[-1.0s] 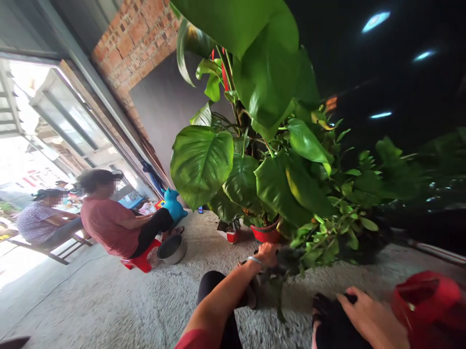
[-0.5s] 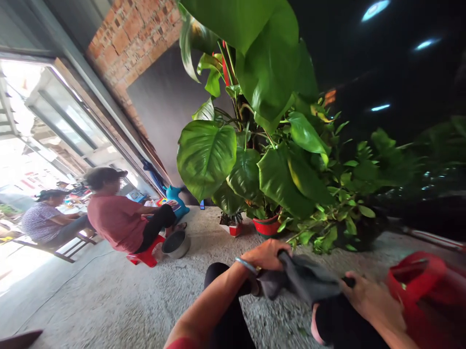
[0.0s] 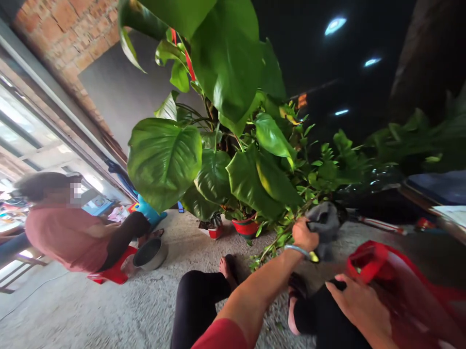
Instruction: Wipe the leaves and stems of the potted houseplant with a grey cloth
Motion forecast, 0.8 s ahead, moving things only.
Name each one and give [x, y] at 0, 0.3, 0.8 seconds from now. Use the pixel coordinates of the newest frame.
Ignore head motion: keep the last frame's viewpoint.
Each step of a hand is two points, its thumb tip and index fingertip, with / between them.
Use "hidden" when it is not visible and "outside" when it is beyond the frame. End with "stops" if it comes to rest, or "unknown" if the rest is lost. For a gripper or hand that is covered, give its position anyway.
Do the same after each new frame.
grey cloth: [323, 225] [301, 288] [301, 280]
left hand: [316, 241]/[313, 228] [292, 278]/[297, 270] [287, 267]/[293, 260]
right hand: [330, 282]/[329, 280] [335, 278]/[335, 279] [331, 273]/[329, 276]

